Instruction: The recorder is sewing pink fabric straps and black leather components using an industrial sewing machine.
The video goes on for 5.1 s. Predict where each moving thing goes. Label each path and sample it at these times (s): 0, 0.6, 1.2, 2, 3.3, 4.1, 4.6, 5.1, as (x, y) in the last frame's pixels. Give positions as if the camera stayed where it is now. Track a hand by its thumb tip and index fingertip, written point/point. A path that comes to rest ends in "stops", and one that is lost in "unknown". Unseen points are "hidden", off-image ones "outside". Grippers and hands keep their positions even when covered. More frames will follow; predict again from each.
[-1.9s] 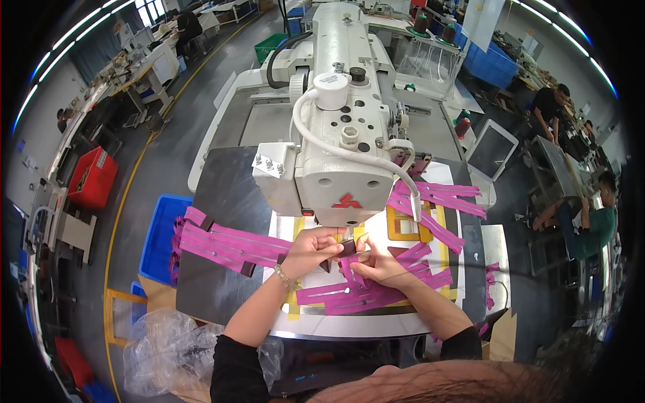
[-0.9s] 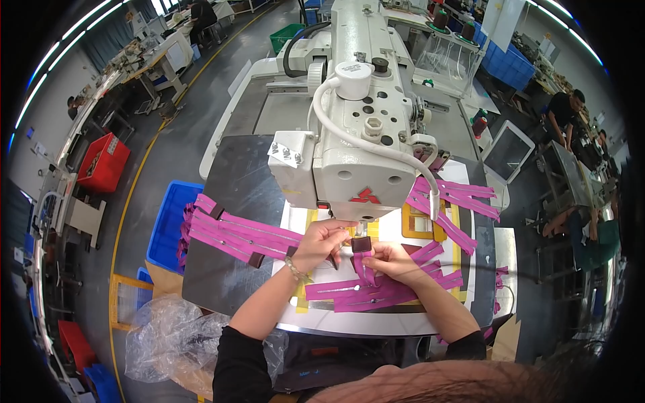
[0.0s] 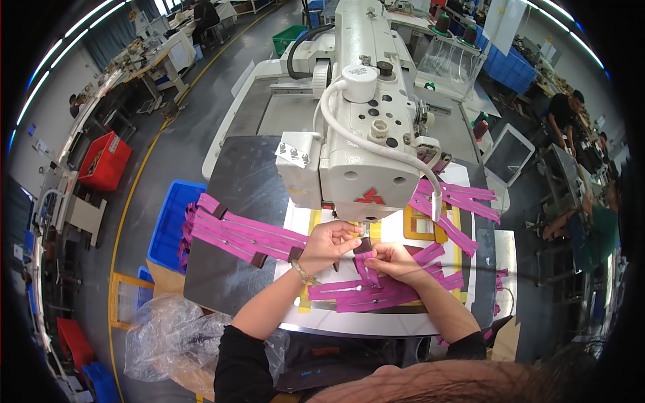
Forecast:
pink zipper with dark leather tab: (366, 267) (325, 260) (259, 189) stops
bunch of pink zippers with leather tabs: (241, 237) (241, 237) (241, 237) (222, 229) (225, 211) stops
dark brown leather piece: hidden hidden (355, 258) (353, 256) (357, 267) (369, 259) (367, 250) (361, 244)
left hand: (360, 242)/(361, 231) (346, 269)/(339, 228) (185, 202)/(164, 204) (304, 212)/(309, 208) (350, 270)/(352, 255) (358, 269)/(365, 262) (368, 264)/(366, 257) (358, 248)/(353, 247)
right hand: (366, 263)/(370, 266) (364, 268)/(364, 258) (358, 266)/(356, 264) (356, 270)/(360, 267) (369, 251)/(374, 251) (371, 252)/(370, 254) (374, 252)/(375, 251) (364, 258)/(364, 245)

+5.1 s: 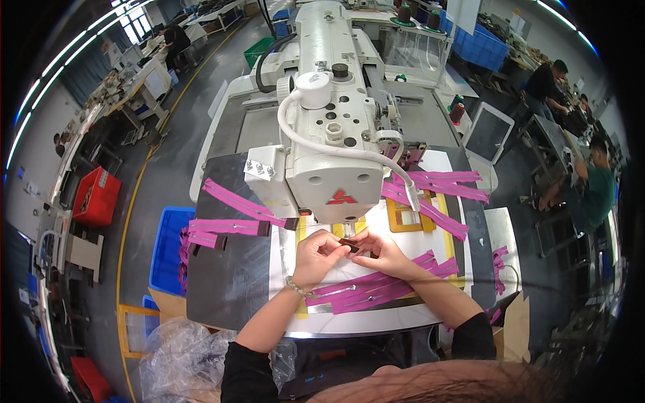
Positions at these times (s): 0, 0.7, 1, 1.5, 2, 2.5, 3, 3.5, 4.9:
right hand: (354, 258)/(352, 245) (354, 251)/(356, 243) (354, 250)/(357, 243) (354, 249)/(357, 244) (355, 249)/(359, 248) (355, 250)/(357, 247) (353, 251)/(356, 248) (354, 258)/(359, 259) (358, 257)/(367, 261)

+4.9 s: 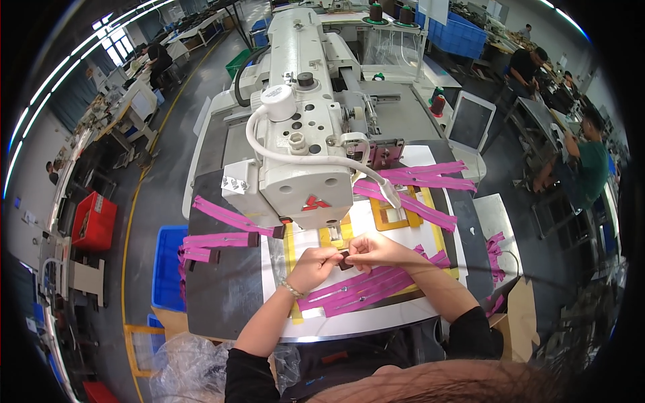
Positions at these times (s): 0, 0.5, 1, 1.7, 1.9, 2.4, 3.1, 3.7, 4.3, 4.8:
dark brown leather piece: (344, 256) (335, 233) stops
left hand: (340, 258)/(336, 261) (329, 247)/(323, 250) (336, 257)/(338, 245) (324, 256)/(334, 236) (321, 256)/(335, 238) (317, 257)/(334, 239) (313, 254)/(332, 240) stops
right hand: (347, 260)/(356, 262) (335, 230)/(344, 238) (336, 230)/(345, 236) (356, 247)/(346, 236) (356, 247)/(345, 236) (358, 247)/(346, 237) (384, 202)/(387, 192) (389, 204)/(392, 193) (382, 198)/(385, 191) (389, 200)/(390, 197)

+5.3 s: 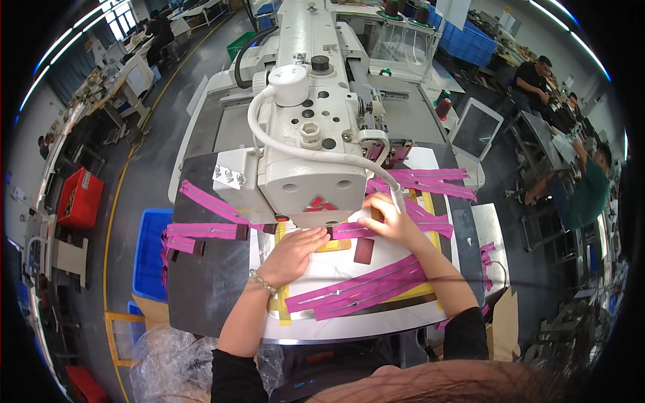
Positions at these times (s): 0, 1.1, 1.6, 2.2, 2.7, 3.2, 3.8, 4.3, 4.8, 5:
pink zipper: (391, 228) (399, 225) (403, 226) (417, 223) (427, 221) (430, 220) (435, 220) (437, 221) (433, 222) (405, 226)
left hand: (306, 251)/(328, 235) (330, 272)/(341, 247) (330, 274)/(341, 249) (331, 273)/(342, 249) (333, 273)/(343, 250) (332, 277)/(338, 256) (332, 281)/(335, 259) (333, 279)/(337, 258) (332, 275)/(337, 252) (321, 263)/(328, 247)
right hand: (361, 229)/(360, 215) (365, 241)/(356, 236) (369, 242)/(358, 238) (369, 243)/(358, 238) (369, 244)/(357, 239) (368, 245)/(357, 239) (370, 244)/(361, 237) (372, 246)/(365, 237) (368, 252)/(356, 247) (366, 251)/(351, 243)

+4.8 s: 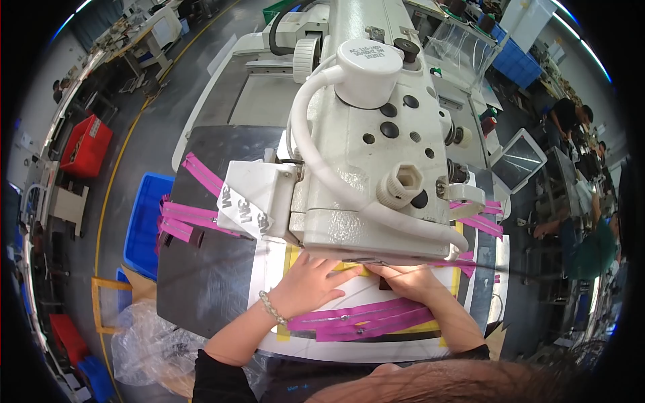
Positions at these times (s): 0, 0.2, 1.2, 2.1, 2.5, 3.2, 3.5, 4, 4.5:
pink zipper: (462, 262) (432, 258) (429, 256) (419, 254) (419, 253) (422, 253) (422, 253) (421, 251) (419, 239)
left hand: (340, 292)/(352, 269) (331, 277)/(343, 260) (337, 272)/(351, 257) (335, 268)/(338, 247) (333, 266)/(342, 247) (332, 261)/(342, 244) (332, 262)/(341, 244) (329, 261)/(340, 243) (315, 242)/(304, 219)
right hand: (385, 274)/(373, 268) (383, 273)/(369, 263) (381, 273)/(369, 263) (365, 267)/(358, 248) (367, 270)/(358, 250) (361, 268)/(359, 252) (359, 266)/(358, 253) (358, 267)/(358, 255) (365, 258)/(359, 249)

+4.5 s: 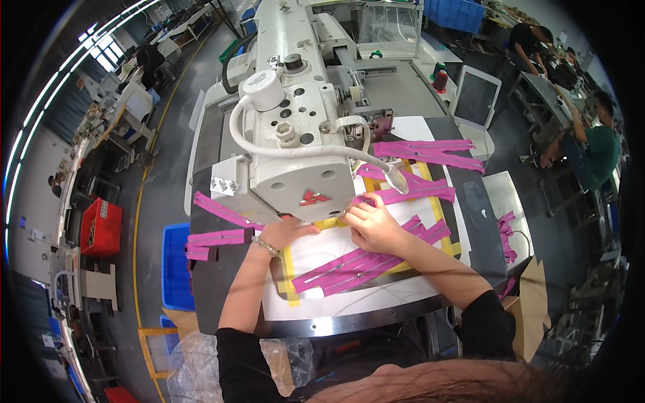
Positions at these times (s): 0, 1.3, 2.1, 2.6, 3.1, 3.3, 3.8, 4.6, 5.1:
pink zipper with dark leather tab: (230, 216) (230, 216) (230, 216) (230, 216) (230, 216) (230, 216) (241, 229) (249, 229) (253, 232)
dark brown leather piece: hidden (339, 221) (339, 221) (339, 221) (341, 221) (346, 220) (372, 226) (369, 216) (364, 233)
pink zipper: (398, 195) (404, 204) (411, 200) (412, 207) (410, 215) (417, 220) (425, 225) (419, 219) (409, 244)
left hand: (315, 231)/(303, 217) (338, 246)/(318, 208) (341, 245)/(318, 220) (341, 243)/(321, 231) (338, 240)/(321, 231) (336, 236)/(321, 229) (343, 239)/(342, 227) (350, 237)/(339, 223) (338, 239)/(338, 213)
right hand: (358, 228)/(349, 221) (360, 238)/(356, 231) (361, 207)/(362, 194) (365, 221)/(365, 214) (364, 220)/(348, 210) (370, 220)/(352, 209) (397, 229)/(377, 229) (395, 218)/(380, 210) (393, 235)/(375, 226)

